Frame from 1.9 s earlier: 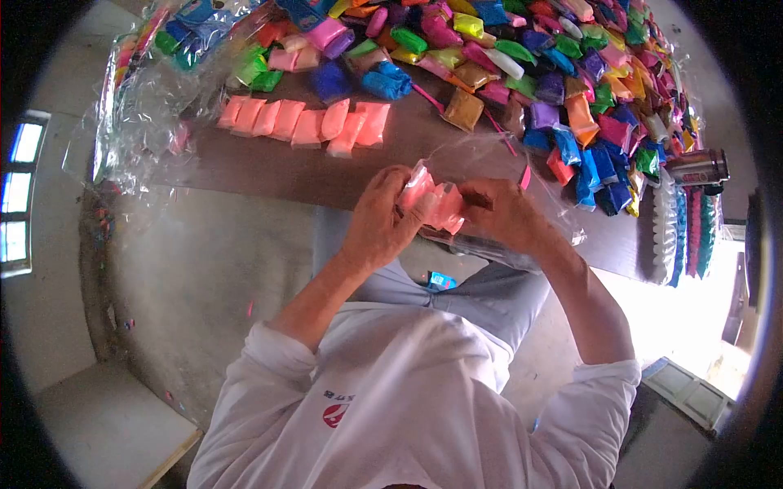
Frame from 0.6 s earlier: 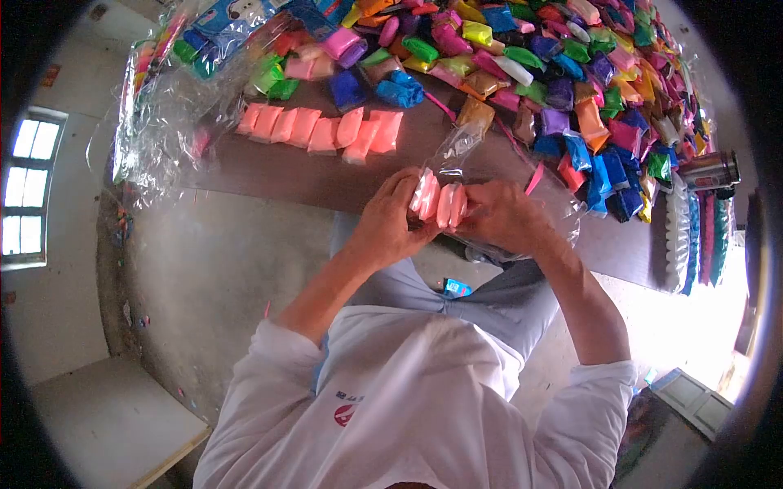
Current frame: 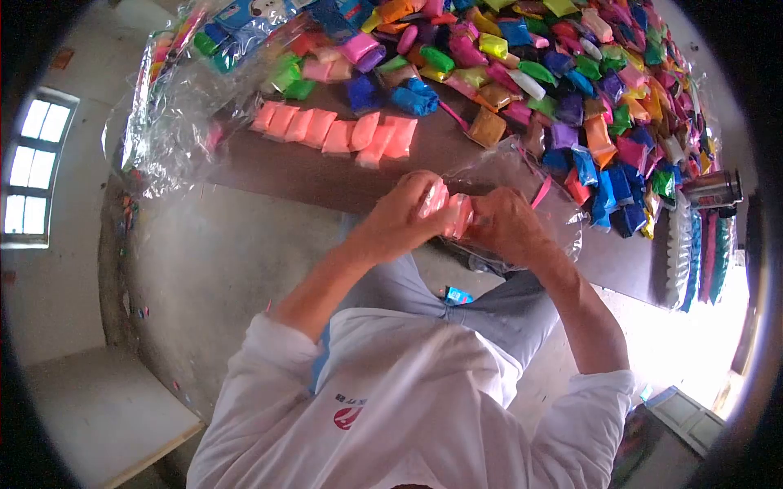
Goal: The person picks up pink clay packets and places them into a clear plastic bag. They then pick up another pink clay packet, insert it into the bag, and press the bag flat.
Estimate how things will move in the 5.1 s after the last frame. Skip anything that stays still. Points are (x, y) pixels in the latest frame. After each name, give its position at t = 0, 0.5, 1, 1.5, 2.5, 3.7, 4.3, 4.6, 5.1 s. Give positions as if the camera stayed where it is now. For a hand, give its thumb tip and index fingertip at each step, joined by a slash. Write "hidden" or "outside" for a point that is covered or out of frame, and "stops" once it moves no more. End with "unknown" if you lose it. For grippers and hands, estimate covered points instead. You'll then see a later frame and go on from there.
clear plastic bag with pink clay packets: (487, 208) (492, 207) (477, 211) (471, 212) (468, 210) (493, 210) (499, 211) (496, 212) (493, 209)
bunch of pink clay packets: (382, 138) (382, 138) (376, 137) (376, 130) (373, 130) (527, 147) (495, 226) stops
left hand: (456, 220)/(443, 187) (466, 210)/(446, 189) (460, 204)/(443, 196) stops
right hand: (457, 237)/(468, 220) (475, 226)/(477, 205) (373, 136)/(390, 114) (362, 156)/(375, 120) (360, 140)/(353, 99) (510, 153)/(492, 103) (485, 205)/(486, 230) (486, 207)/(486, 210) (491, 245)/(497, 194)

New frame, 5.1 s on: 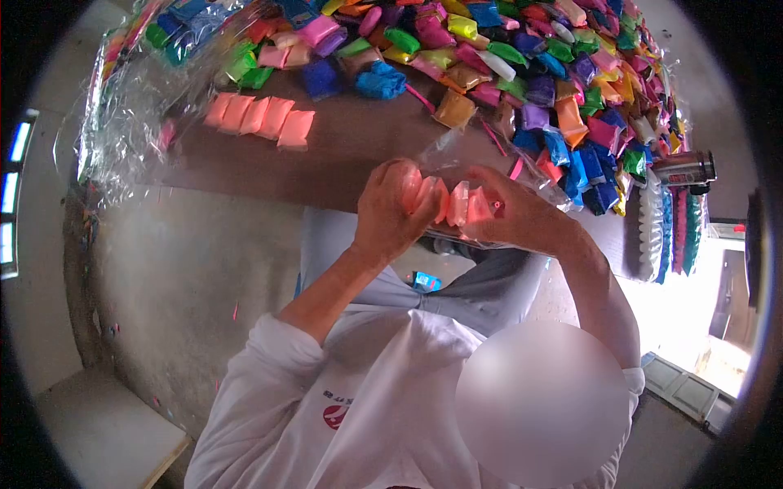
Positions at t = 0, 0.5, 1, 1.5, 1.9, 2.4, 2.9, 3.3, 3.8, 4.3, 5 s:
clear plastic bag with pink clay packets: (467, 193) (469, 193) (469, 196) (470, 194) (460, 195) (436, 212) (434, 212) (456, 159) (462, 200) (467, 198) (471, 206)
bunch of pink clay packets: (470, 205) (474, 211) (470, 214) (472, 213) (467, 213) (450, 227) (447, 228) (454, 222) (463, 213) stops
pair of pink clay packets: (285, 123) (285, 123) (285, 123) (285, 123) (285, 123) (285, 123) (277, 111) (277, 124) (407, 111) (496, 214) (501, 218)
left hand: (434, 191)/(415, 171) (434, 191)/(416, 170) (435, 192)/(414, 169) (434, 190)/(414, 163) (432, 188)/(414, 180) (431, 192)/(416, 169) (432, 201)/(413, 163) (435, 208)/(425, 167) (429, 188)/(415, 187) (434, 191)/(418, 167) (433, 192)/(418, 175)
right hand: (468, 231)/(470, 178) (474, 253)/(469, 187) (474, 245)/(462, 183) (487, 245)/(470, 176) (509, 211)/(496, 176) (280, 150)/(297, 116) (273, 118)/(282, 74) (266, 140)/(262, 106) (395, 102)/(381, 67) (492, 203)/(491, 201) (514, 232)/(493, 190)

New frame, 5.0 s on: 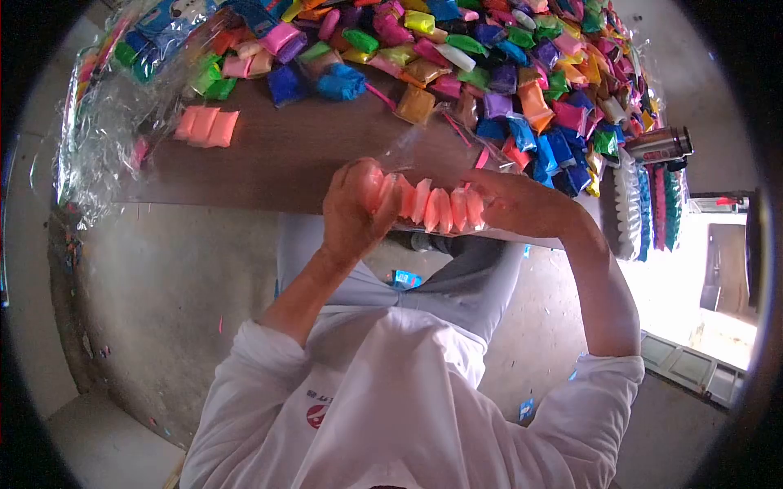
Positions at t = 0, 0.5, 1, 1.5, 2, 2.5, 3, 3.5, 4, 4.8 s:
clear plastic bag with pink clay packets: (434, 198) (431, 199) (431, 198) (402, 205) (416, 135) (439, 158) (424, 157) (440, 156) (451, 188) (434, 198)
bunch of pink clay packets: (432, 207) (432, 208) (434, 210) (417, 218) hidden hidden hidden hidden hidden (433, 210)
bunch of pink clay packets: (206, 126) (206, 126) (206, 126) (206, 126) (201, 126) (196, 128) (190, 132) (180, 126) (195, 150) (500, 209)
left hand: (395, 187)/(379, 171) (393, 186)/(380, 171) (395, 188)/(382, 181) (385, 187)/(369, 169) (396, 203)/(373, 157) (390, 193)/(395, 171) (381, 201)/(392, 175) (401, 200)/(412, 181) (400, 199)/(413, 200) (396, 190)/(378, 168)
right hand: (480, 220)/(456, 180) (486, 224)/(465, 190) (529, 203)/(518, 193) (213, 144)/(229, 121) (211, 128)/(218, 102) (194, 148)/(187, 119) (188, 162)/(184, 140) (166, 132)/(167, 119) (186, 155)/(190, 146) (504, 226)/(482, 188)

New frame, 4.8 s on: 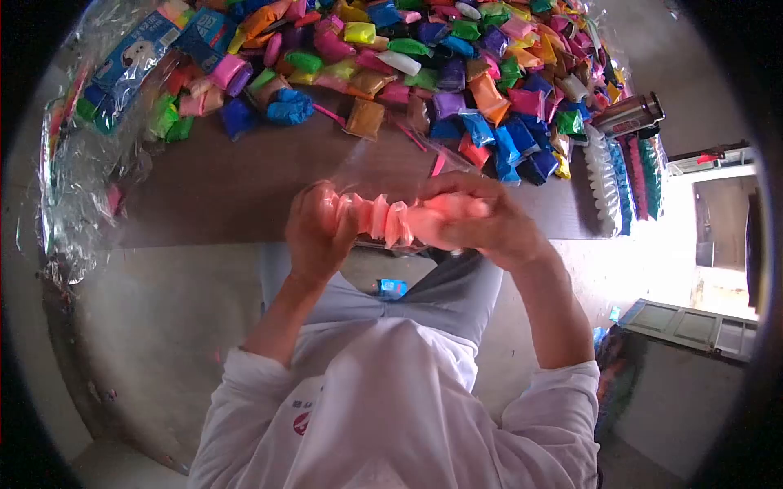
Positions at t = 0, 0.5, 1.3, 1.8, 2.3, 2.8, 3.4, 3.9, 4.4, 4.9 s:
clear plastic bag with pink clay packets: (391, 210) (389, 212) (392, 209) (390, 209) (393, 212) (396, 212) (403, 213) stops
bunch of pink clay packets: (450, 215) (468, 177) (469, 185) (455, 193) (460, 202) (459, 205) (462, 212) stops
right hand: (453, 234)/(429, 197) (480, 174)/(466, 150) (459, 187)/(456, 174) (435, 183)/(458, 193) (439, 181)/(445, 185) (468, 189)/(461, 184) (469, 195)/(469, 189) (485, 214)/(478, 200) (488, 233)/(469, 191) (491, 245)/(475, 195)

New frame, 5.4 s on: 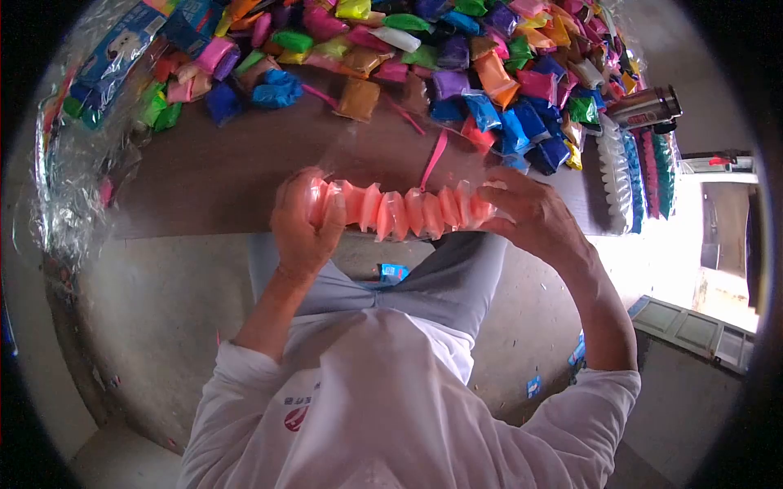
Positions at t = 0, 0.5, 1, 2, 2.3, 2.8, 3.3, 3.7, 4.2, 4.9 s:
clear plastic bag with pink clay packets: (401, 205) (400, 207) (388, 207) (388, 202) (387, 203) (399, 204) (404, 204) (405, 202) (395, 194) (377, 178)
bunch of pink clay packets: (384, 213) (385, 213) (380, 211) hidden hidden (386, 209) (387, 209) (389, 208) (384, 204) (370, 174)
pair of pink clay packets: (423, 213) (423, 214) hidden hidden hidden (425, 211) (427, 211) (429, 206) (427, 204) (414, 176)
bunch of pink clay packets: (466, 208) (464, 207) (480, 199) (466, 203) (467, 202) (467, 204) (469, 203) (471, 193) (467, 204) (457, 192)
left hand: (334, 194)/(317, 168) (338, 195)/(319, 175) (334, 195)/(317, 170) (319, 196)/(318, 176) (305, 190)/(315, 174) (314, 197)/(314, 173) (327, 206)/(312, 169) (331, 237)/(316, 179) (332, 213)/(317, 177) (303, 181)/(289, 157)
right hand: (491, 226)/(484, 196) (463, 247)/(469, 207) (393, 232)/(398, 177) (365, 241)/(342, 175) (356, 225)/(342, 186) (491, 280)/(506, 262) (474, 234)/(498, 153) (470, 215)/(481, 159) (472, 213)/(475, 175) (503, 195)/(533, 157)

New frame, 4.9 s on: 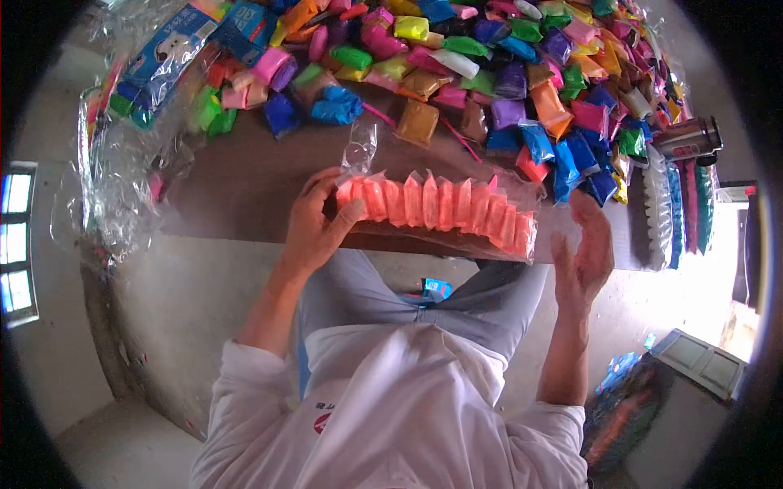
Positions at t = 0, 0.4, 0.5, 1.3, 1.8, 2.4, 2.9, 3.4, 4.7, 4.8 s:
clear plastic bag with pink clay packets: (434, 205) (431, 205) (431, 205) (426, 215) (423, 218) stops
bunch of pink clay packets: (428, 202) (429, 202) (430, 203) (423, 214) (424, 219) hidden hidden hidden hidden hidden
bunch of pink clay packets: (509, 226) (496, 224) (494, 225) (500, 261) (498, 259) (477, 253) (463, 246) (463, 245) (462, 245) (479, 246)
left hand: (362, 203)/(349, 177) (362, 199)/(351, 177) (363, 199)/(351, 177) (361, 201)/(350, 179) (359, 203)/(350, 182) (353, 199)/(348, 182) (331, 191)/(342, 181) (345, 164)/(350, 169) (361, 145)/(360, 164) (357, 142)/(357, 162)
right hand: (552, 234)/(583, 197) (473, 251)/(481, 172) (477, 252)/(481, 176) (435, 255)/(416, 172) (428, 258)/(402, 166) (400, 255)/(365, 181) (381, 247)/(352, 179) (386, 250)/(358, 187) (383, 250)/(356, 197) (382, 234)/(363, 176)

